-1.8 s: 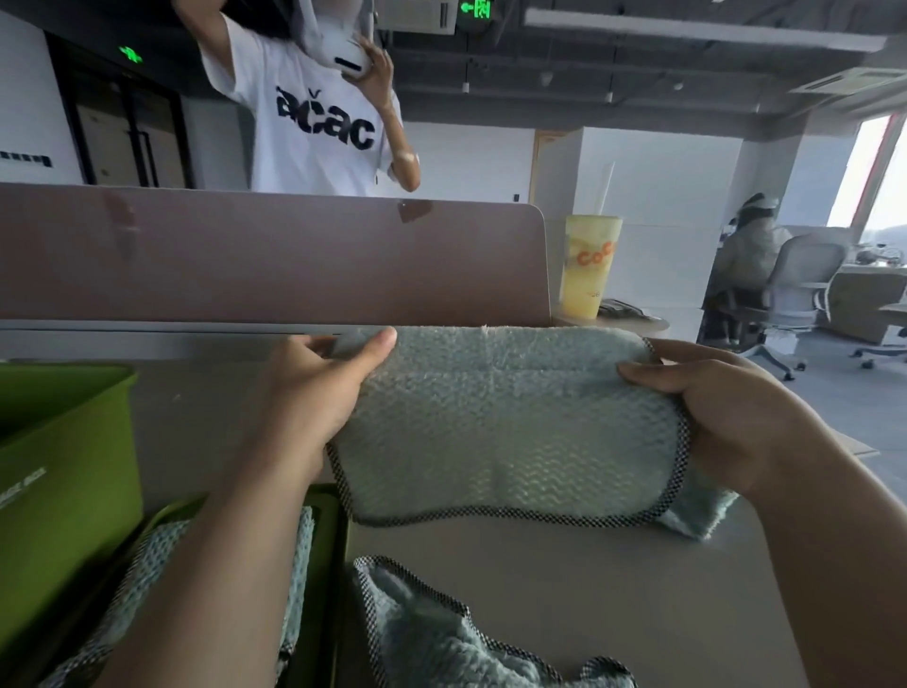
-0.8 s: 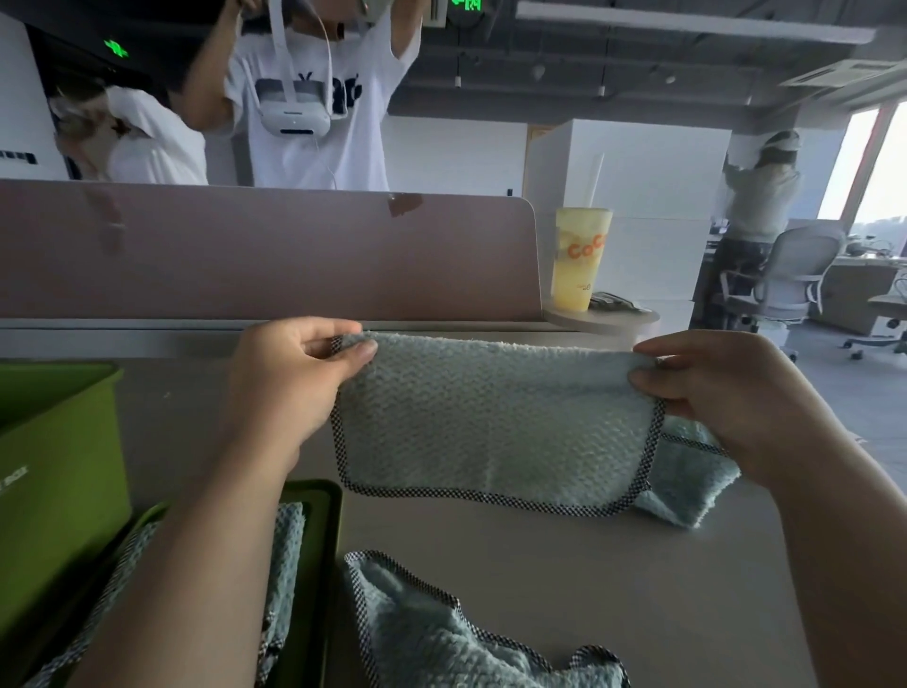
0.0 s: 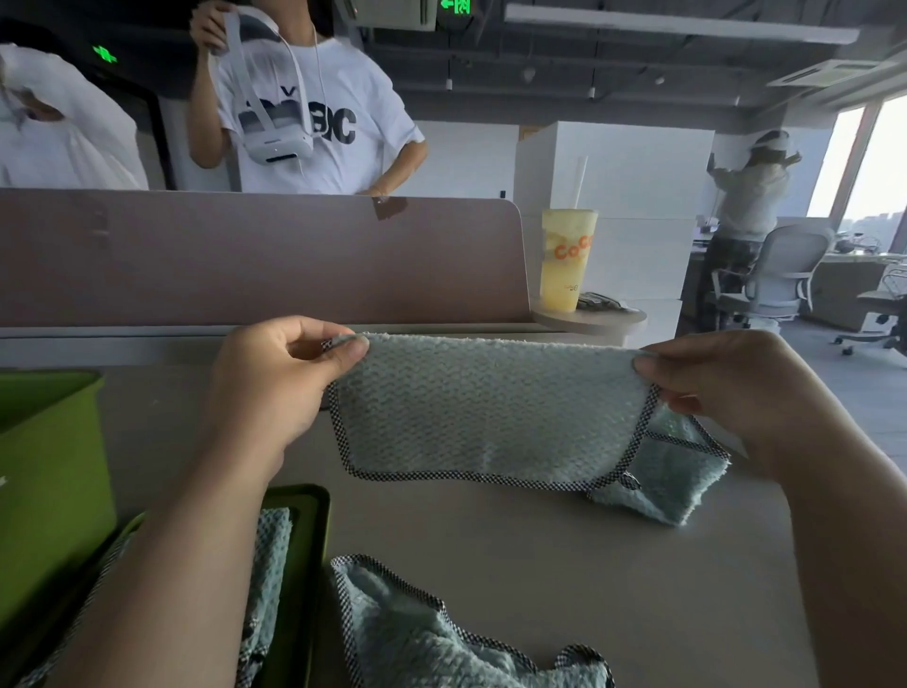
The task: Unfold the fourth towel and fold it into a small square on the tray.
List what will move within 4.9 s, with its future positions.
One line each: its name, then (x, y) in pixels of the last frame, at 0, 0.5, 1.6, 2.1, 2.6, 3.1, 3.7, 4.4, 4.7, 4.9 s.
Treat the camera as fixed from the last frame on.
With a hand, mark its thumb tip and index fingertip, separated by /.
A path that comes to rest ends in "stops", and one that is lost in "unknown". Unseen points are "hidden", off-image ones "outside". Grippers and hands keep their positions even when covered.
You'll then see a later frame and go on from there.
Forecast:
light green towel with checkered trim: (486, 410) (498, 432) (511, 441) (491, 466) (505, 479) (490, 467) (471, 442) (500, 423) (509, 430) (499, 403)
left hand: (368, 335)/(355, 335) (426, 306)/(410, 296) (491, 309)/(469, 291) (462, 246)/(478, 267) (496, 279)/(497, 264) (460, 264)/(455, 252) (434, 286)/(478, 326) (460, 320)/(427, 286) (457, 293)/(451, 285) (459, 303)/(455, 276)
right hand: (624, 368)/(626, 362) (635, 427)/(647, 442) (552, 308)/(570, 230) (568, 275)/(580, 283) (573, 274)/(586, 283) (581, 274)/(582, 275) (513, 373)/(480, 378) (549, 339)/(524, 340) (567, 309)/(560, 299) (584, 313)/(560, 287)

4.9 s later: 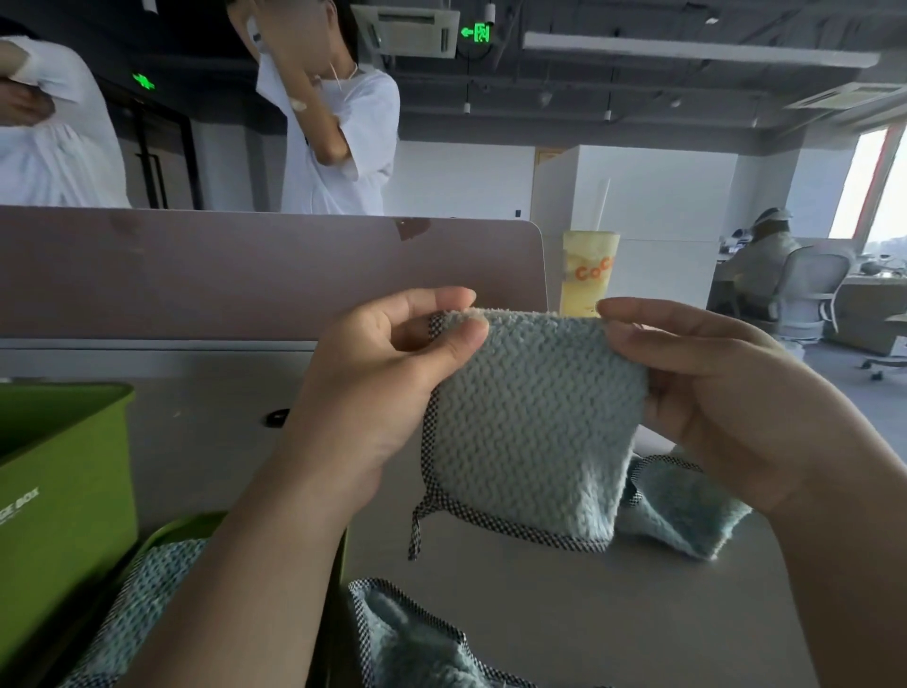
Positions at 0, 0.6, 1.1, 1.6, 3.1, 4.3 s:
light green towel with checkered trim: (529, 428) (518, 418) (532, 420) (572, 409) (518, 370) (176, 559)
left hand: (489, 326)/(485, 299) (474, 348)/(465, 307) (484, 348)/(464, 341) (480, 291)/(508, 353) (503, 426)/(507, 379) (106, 578)/(111, 508)
right hand: (617, 339)/(591, 312) (594, 366)/(583, 315) (611, 344)/(590, 338) (623, 302)/(587, 332) (548, 406)/(532, 364) (249, 553)/(268, 516)

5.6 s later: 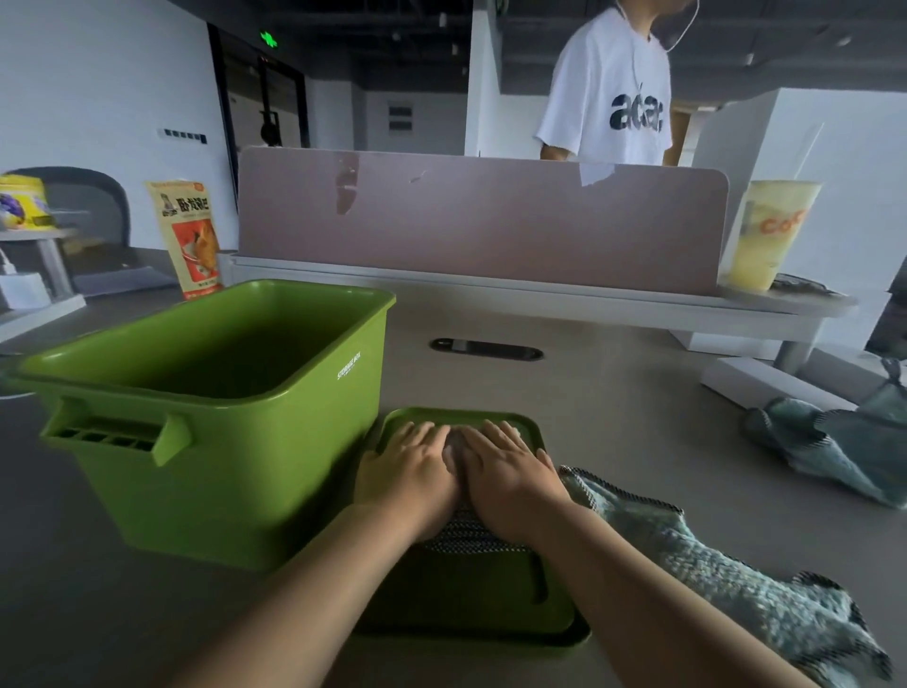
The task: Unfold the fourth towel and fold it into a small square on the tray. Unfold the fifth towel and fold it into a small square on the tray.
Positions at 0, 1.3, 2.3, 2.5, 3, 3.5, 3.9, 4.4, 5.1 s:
light green towel with checkered trim: (716, 575) (801, 630) (808, 407) (814, 404) (835, 422) (890, 368) (809, 352) (771, 372) (741, 362)
left hand: (450, 437)/(450, 415) (698, 518)/(642, 506) (665, 310)/(671, 332) (642, 307)/(651, 327) (713, 275)/(669, 342) (742, 264)/(776, 298) (622, 227)/(687, 286) (623, 284)/(618, 282) (579, 308)/(581, 281)
right hand: (467, 443)/(458, 416) (713, 532)/(752, 555) (739, 374)/(739, 371) (749, 376)/(748, 365) (793, 353)/(792, 380) (864, 309)/(828, 316) (861, 286)/(821, 281) (849, 319)/(825, 326) (865, 368)/(853, 328)

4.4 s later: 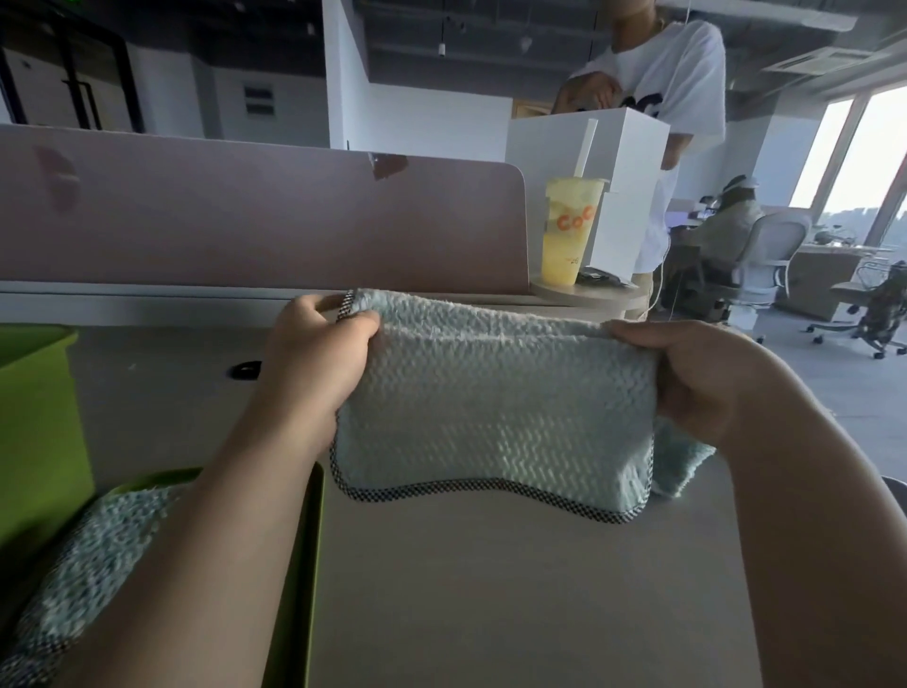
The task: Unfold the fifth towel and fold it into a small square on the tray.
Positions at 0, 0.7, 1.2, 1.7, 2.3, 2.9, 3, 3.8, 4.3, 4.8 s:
light green towel with checkered trim: (496, 407) (469, 396) (475, 394) (472, 415) (513, 397) (526, 396) (521, 400) (509, 432) (480, 447) (463, 424)
left hand: (373, 300)/(370, 298) (336, 331)/(341, 296) (350, 325)/(340, 312) (430, 277)/(413, 270) (474, 315)/(461, 264) (526, 314)/(540, 297) (521, 325)/(557, 305) (480, 307)/(519, 292) (504, 289)/(507, 275) (479, 305)/(476, 207)
right hand: (597, 326)/(584, 331) (617, 375)/(603, 334) (624, 365)/(613, 334) (574, 419)/(574, 414) (538, 321)/(522, 304) (545, 307)/(536, 296) (552, 315)/(539, 300) (544, 314)/(518, 247) (517, 308)/(523, 299) (550, 296)/(551, 294)

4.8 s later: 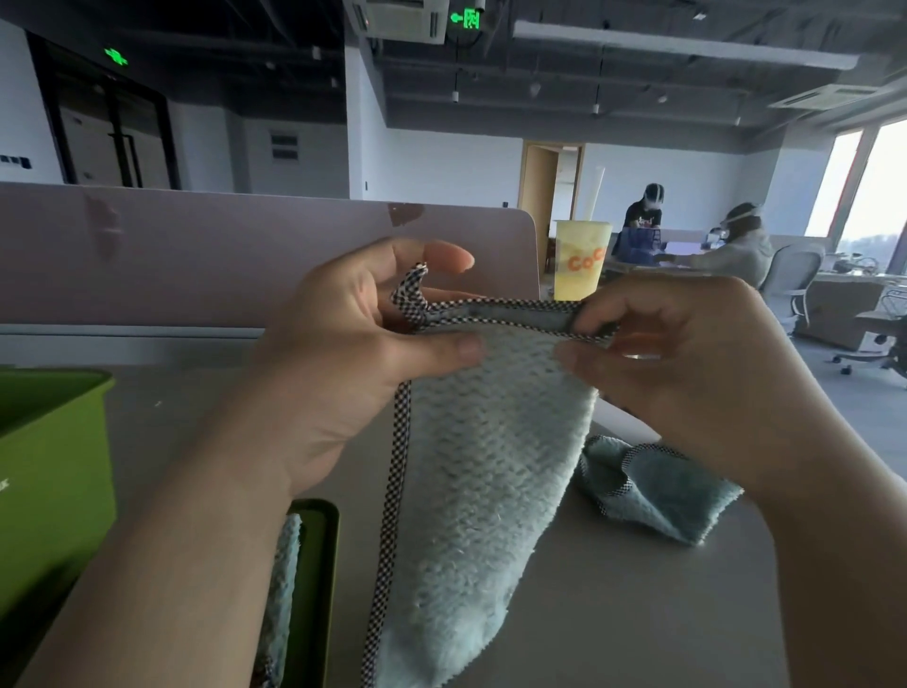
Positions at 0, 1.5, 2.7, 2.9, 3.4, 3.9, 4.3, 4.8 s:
light green towel with checkered trim: (475, 475) (458, 467) (492, 455) (490, 459) (501, 444) (477, 433) (493, 402) (485, 406)
left hand: (490, 362)/(486, 270) (434, 276)/(457, 274) (486, 356)/(496, 356) (486, 367)/(492, 353) (472, 343)/(486, 356) (439, 312)/(413, 297) (464, 325)/(453, 282) (447, 331)/(445, 281)
right hand: (557, 350)/(559, 346) (533, 345)/(490, 348) (549, 315)/(515, 342) (535, 319)/(498, 347) (545, 322)/(512, 336) (548, 341)/(527, 329) (555, 361)/(549, 300) (546, 367)/(543, 307)

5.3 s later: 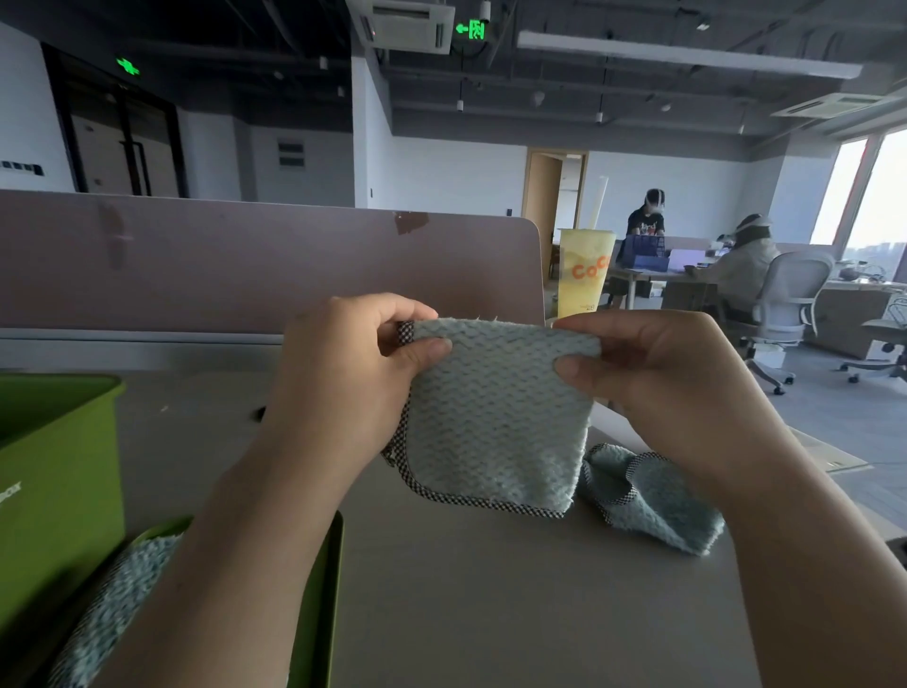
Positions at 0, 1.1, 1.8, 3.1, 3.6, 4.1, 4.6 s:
light green towel with checkered trim: (493, 416) (550, 394) (483, 424) (40, 657) outside stops
left hand: (448, 336)/(445, 308) (497, 444)/(512, 415) (421, 330)/(448, 352) (115, 584)/(135, 538) (179, 590)/(217, 530) (164, 582)/(165, 532) (158, 578)/(128, 525)
right hand: (556, 364)/(548, 320) (597, 316)/(571, 316) (508, 382)/(481, 399) (242, 582)/(246, 577) (205, 564)/(218, 502) (220, 571)/(272, 528) (261, 538)/(317, 493)

